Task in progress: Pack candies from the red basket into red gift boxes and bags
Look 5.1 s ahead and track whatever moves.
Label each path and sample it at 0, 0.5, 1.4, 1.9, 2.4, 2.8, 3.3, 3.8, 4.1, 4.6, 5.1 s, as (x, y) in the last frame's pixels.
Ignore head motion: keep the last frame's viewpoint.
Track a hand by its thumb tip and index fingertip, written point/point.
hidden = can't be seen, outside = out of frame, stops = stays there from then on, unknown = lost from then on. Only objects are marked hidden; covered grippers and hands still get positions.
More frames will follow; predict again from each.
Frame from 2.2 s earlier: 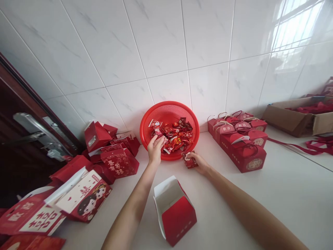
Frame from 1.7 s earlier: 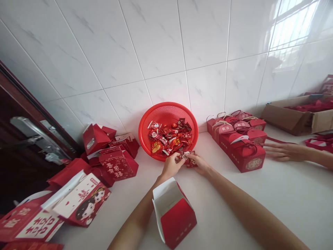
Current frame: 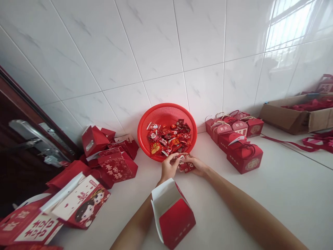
bunch of red and white wrapped candies: (185, 163) (184, 165) (183, 170) (184, 170) (181, 168) (180, 167) (179, 167) (179, 168) (179, 167) (181, 165) (180, 165)
left hand: (181, 158)/(180, 154) (178, 160)/(179, 162) (177, 161)/(177, 168) (179, 162)/(182, 164) (178, 160)/(178, 165) (178, 160)/(177, 166) (175, 159)/(175, 165) (175, 160)/(175, 166) (174, 160)/(175, 165) (172, 158)/(172, 158) (163, 140)/(165, 141)
right hand: (181, 161)/(179, 157) (179, 167)/(178, 161) (179, 175)/(174, 166) (181, 172)/(175, 164) (177, 170)/(176, 165) (176, 171)/(175, 166) (178, 169)/(176, 165) stops

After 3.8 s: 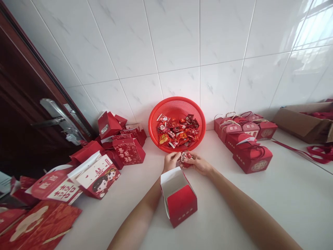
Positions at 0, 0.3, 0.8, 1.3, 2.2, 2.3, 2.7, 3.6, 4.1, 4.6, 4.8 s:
red gift box with white lining: (179, 197) (179, 197) (179, 197) (179, 197) (179, 197) (179, 197) (179, 197) (178, 179) (176, 167) (174, 183) (176, 185)
bunch of red and white wrapped candies: (185, 159) (185, 159) (187, 157) (186, 156) (187, 155) (187, 155) (188, 157) (187, 156) (190, 152) stops
left hand: (182, 152)/(181, 157) (181, 152)/(181, 156) (180, 149)/(179, 150) (172, 132)/(174, 133) (183, 120)/(185, 119) (184, 116)/(185, 116) (180, 129)/(178, 127) (179, 159)/(178, 163) (179, 154)/(181, 153) (175, 183)/(180, 159) (180, 195)/(182, 161)
right hand: (184, 160)/(182, 156) (184, 160)/(182, 157) (184, 159)/(183, 156) (184, 159)/(183, 156) (184, 157)/(183, 156) (184, 157)/(183, 156) (185, 157)/(183, 156) (184, 157)/(183, 156) (188, 153)/(186, 151) stops

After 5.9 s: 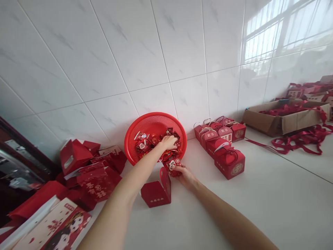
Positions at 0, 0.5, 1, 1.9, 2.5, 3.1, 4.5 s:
red gift box with white lining: (157, 187) (157, 187) (157, 187) (157, 187) (157, 187) (161, 192) (163, 194)
bunch of red and white wrapped candies: (174, 167) (174, 167) (175, 168) (175, 168) (173, 170) (160, 155) hidden
small red and white wrapped candy: hidden (170, 139) (160, 143) (149, 158) hidden hidden hidden
left hand: (175, 147)/(176, 144) (172, 141)/(172, 139) (167, 144)/(165, 140) (150, 159)/(151, 156) (148, 172)/(152, 158) (152, 193)/(155, 174) (153, 199)/(158, 170)
right hand: (171, 167)/(172, 167) (171, 169)/(171, 167) (171, 169)/(171, 167) (173, 170)/(173, 168) (171, 171)/(171, 169) (155, 157)/(160, 157) (164, 179)/(158, 170)

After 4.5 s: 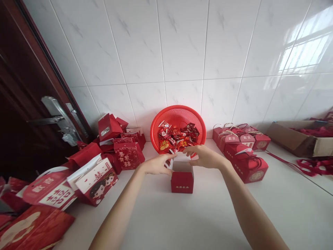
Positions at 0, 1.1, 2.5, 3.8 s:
left hand: (176, 177)/(179, 156) (180, 177)/(181, 178) (185, 170)/(184, 169) (185, 168)/(184, 167)
right hand: (188, 163)/(182, 155) (189, 173)/(188, 164) (191, 174)/(186, 167) (191, 181)/(183, 167)

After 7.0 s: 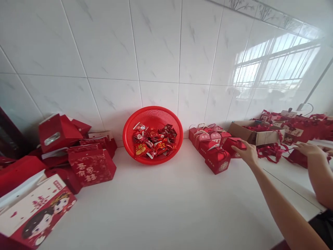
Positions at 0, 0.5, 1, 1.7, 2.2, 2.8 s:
red gift box with white lining: (235, 147) (226, 147) stops
gift bag with cartoon wedding couple: (36, 212) (36, 212) (36, 212) (39, 212) (159, 197) (171, 190)

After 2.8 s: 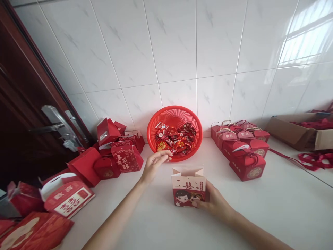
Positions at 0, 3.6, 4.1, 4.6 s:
gift bag with cartoon wedding couple: (189, 188) (195, 193) stops
left hand: (168, 156)/(171, 154) (190, 168)/(195, 167) (189, 166)/(193, 165) (186, 156)/(190, 155)
right hand: (193, 202)/(192, 183) (196, 156)/(194, 162) (192, 161)/(192, 163) (198, 156)/(196, 156)

